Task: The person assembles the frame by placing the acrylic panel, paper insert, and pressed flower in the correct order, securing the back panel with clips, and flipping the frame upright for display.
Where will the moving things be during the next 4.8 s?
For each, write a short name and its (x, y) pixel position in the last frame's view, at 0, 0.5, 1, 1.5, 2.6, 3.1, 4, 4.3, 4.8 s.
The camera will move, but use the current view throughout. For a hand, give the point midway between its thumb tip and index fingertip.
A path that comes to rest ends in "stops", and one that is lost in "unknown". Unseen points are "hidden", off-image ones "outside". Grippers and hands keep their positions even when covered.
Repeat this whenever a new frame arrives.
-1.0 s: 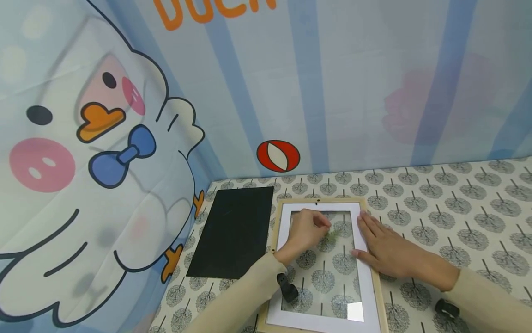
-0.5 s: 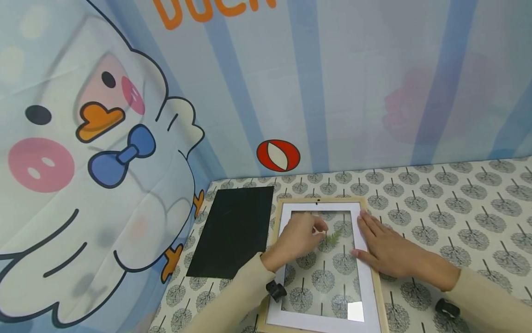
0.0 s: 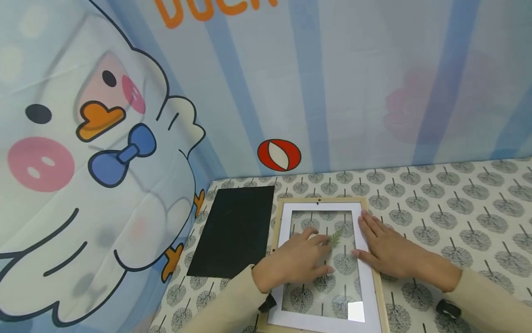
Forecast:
left hand: (327, 250) (331, 258) (330, 252) (331, 250) (334, 251) (339, 251) (334, 253) stops

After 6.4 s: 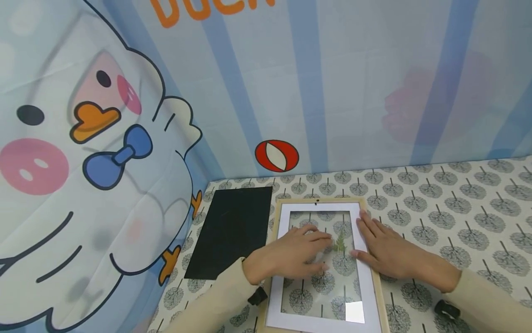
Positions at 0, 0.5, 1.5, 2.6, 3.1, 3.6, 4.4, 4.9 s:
green pressed fern sprig: hidden hidden hidden hidden hidden (271, 255) (304, 235) (311, 238)
left hand: (325, 247) (295, 246) (248, 279) (228, 296) (238, 277) (268, 250) (301, 223) (306, 224)

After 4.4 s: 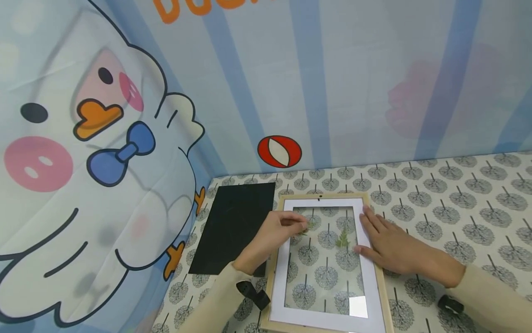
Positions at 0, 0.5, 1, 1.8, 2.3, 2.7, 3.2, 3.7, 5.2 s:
left hand: (304, 220) (309, 220) (308, 220) (308, 244) (315, 247) (316, 248) (329, 248) (339, 249) (272, 210)

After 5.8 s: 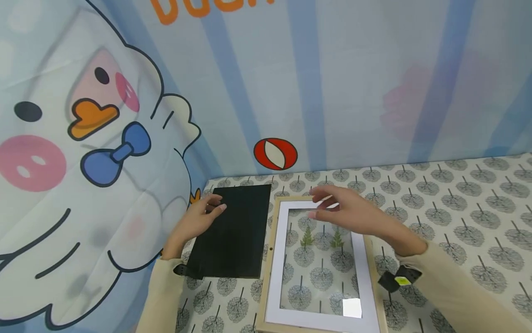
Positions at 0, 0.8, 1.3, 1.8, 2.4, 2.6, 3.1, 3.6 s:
black frame back panel: (230, 229) (230, 230) (230, 229) (231, 230) (227, 228) (226, 224) (227, 209) hidden
left hand: (227, 199) (212, 197) (213, 200) (211, 203) (208, 198) (206, 193) (201, 177) unknown
right hand: (306, 201) (262, 208) (256, 210) (257, 209) (256, 212) (254, 214) (262, 204) unknown

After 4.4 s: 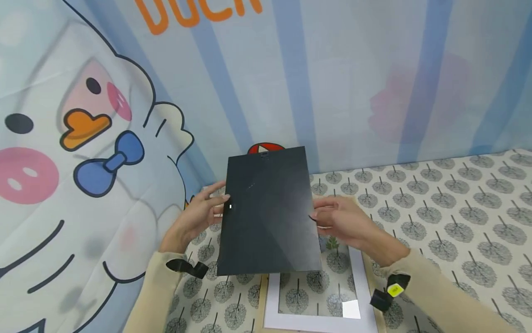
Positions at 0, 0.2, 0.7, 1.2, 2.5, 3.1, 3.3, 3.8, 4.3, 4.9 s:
black frame back panel: (269, 210) (280, 219) (303, 234) (317, 255) (320, 261) stops
left hand: (231, 186) (238, 195) (258, 211) (270, 228) (274, 242) (274, 241) (275, 242) stops
right hand: (306, 207) (320, 212) (344, 228) (361, 249) (358, 251) (353, 254) (353, 254) (359, 252) (354, 251) (354, 251)

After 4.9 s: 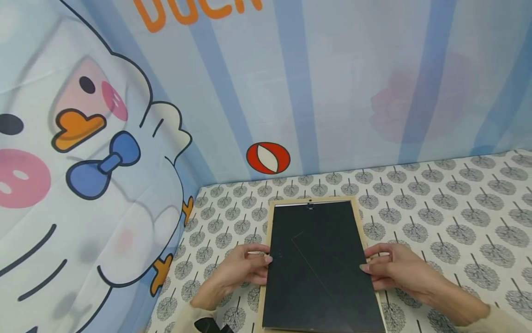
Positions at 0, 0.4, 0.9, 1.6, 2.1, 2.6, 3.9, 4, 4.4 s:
left hand: (272, 248) (270, 260) (271, 288) stops
right hand: (355, 253) (355, 254) (356, 255) (361, 285) (358, 293) (358, 290) (361, 294) stops

